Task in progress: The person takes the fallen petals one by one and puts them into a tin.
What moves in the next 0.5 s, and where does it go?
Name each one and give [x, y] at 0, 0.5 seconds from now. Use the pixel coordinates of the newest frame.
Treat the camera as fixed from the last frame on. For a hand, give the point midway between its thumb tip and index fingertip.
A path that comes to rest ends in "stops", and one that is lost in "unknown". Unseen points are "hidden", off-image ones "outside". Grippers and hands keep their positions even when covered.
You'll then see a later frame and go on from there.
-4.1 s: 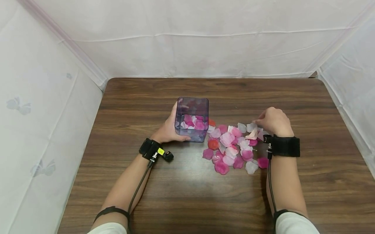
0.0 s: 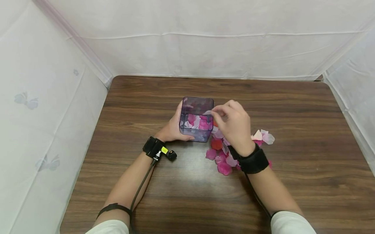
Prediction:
right hand: [209, 112] [200, 117]

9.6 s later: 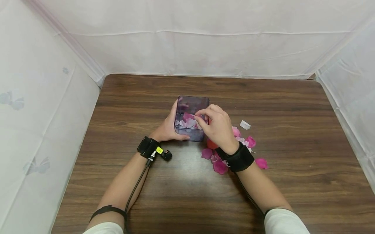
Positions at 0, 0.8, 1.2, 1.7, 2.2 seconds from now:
folded white petal: [245, 125] [245, 125] [245, 125] [242, 120] [222, 107]
right hand: [191, 117] [238, 117] [242, 123] [241, 118] [221, 106]

